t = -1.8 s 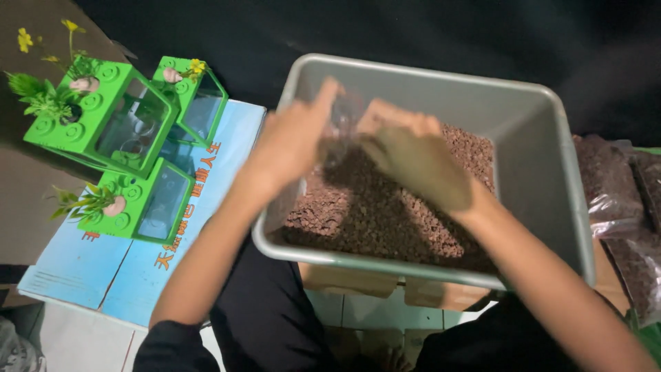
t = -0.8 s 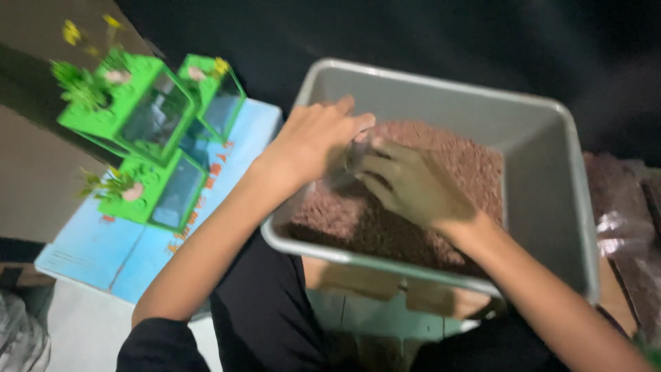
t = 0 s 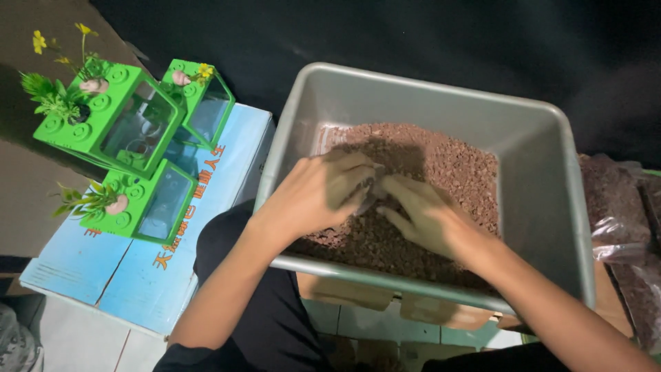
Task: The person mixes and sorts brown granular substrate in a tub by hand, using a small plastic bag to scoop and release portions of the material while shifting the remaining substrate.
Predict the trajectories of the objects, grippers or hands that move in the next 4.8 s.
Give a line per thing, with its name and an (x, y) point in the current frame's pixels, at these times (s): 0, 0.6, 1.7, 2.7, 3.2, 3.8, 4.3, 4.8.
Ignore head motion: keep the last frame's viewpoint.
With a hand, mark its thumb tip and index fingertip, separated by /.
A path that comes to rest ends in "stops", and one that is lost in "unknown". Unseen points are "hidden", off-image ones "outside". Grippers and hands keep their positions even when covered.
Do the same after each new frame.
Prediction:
left hand: (364, 192)/(373, 174) (352, 195)/(359, 191) (354, 193)/(364, 187) (370, 216)/(366, 188) (370, 223)/(366, 189) (368, 221)/(369, 184) stops
right hand: (384, 213)/(381, 197) (393, 226)/(394, 222) (384, 239)/(364, 237) (372, 202)/(364, 183) (383, 194)/(378, 168) (393, 251)/(381, 227) (399, 259)/(377, 235) (384, 241)/(370, 232)

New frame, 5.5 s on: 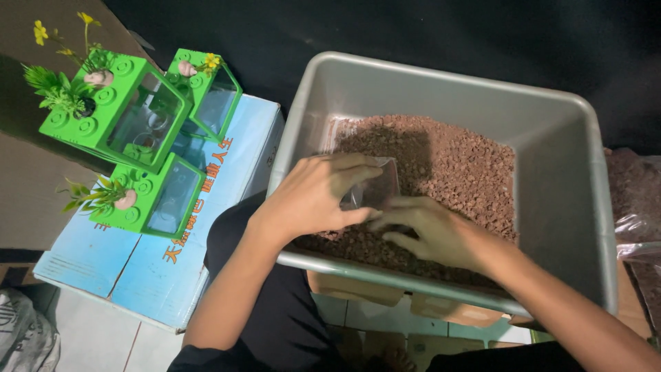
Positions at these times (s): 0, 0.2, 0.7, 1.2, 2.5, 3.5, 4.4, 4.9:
right hand: (389, 241)/(372, 237) (382, 247)/(354, 239) (388, 256)/(364, 255) (412, 200)/(403, 188) (407, 220)/(405, 212) (397, 237)/(381, 224) (401, 253)/(380, 240) (397, 231)/(387, 210)

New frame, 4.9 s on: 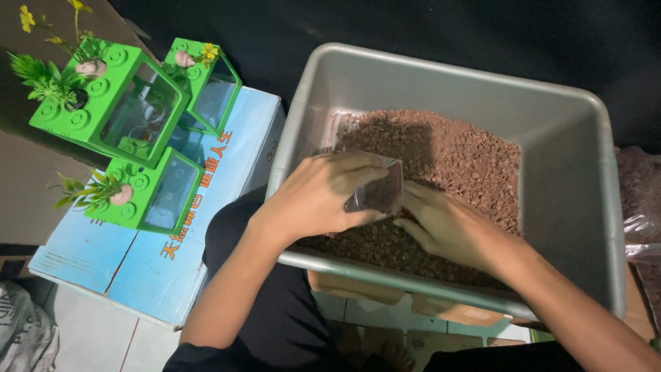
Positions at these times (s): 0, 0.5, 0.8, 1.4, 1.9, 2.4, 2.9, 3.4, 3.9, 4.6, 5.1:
right hand: (400, 227)/(390, 206) (390, 242)/(381, 225) (391, 246)/(378, 231) (393, 239)/(384, 229) (371, 228)/(363, 213) (387, 245)/(371, 239) (404, 217)/(394, 211) (396, 201)/(382, 194) (432, 168)/(425, 145) (391, 244)/(377, 210) (407, 235)/(393, 227)

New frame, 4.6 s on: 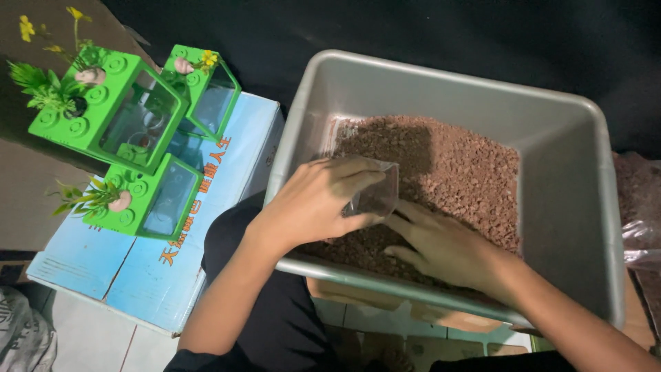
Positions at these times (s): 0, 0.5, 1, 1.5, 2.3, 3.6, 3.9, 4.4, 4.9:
right hand: (390, 249)/(376, 215) (406, 240)/(392, 232) (411, 219)/(398, 211) (392, 215)/(377, 209) (481, 233)/(481, 233) (476, 239)/(481, 234) (466, 255)/(446, 232) (439, 236)/(430, 214) (402, 222)/(383, 211)

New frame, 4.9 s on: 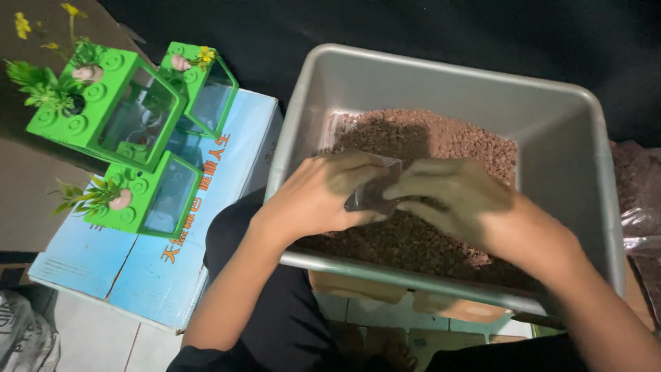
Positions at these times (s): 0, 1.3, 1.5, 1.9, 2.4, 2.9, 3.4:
right hand: (402, 210)/(383, 200) (516, 271)/(515, 270) (492, 260)/(487, 263) (450, 251)/(440, 239) (490, 238)/(475, 226) (543, 251)/(508, 218) (529, 187)/(502, 146)

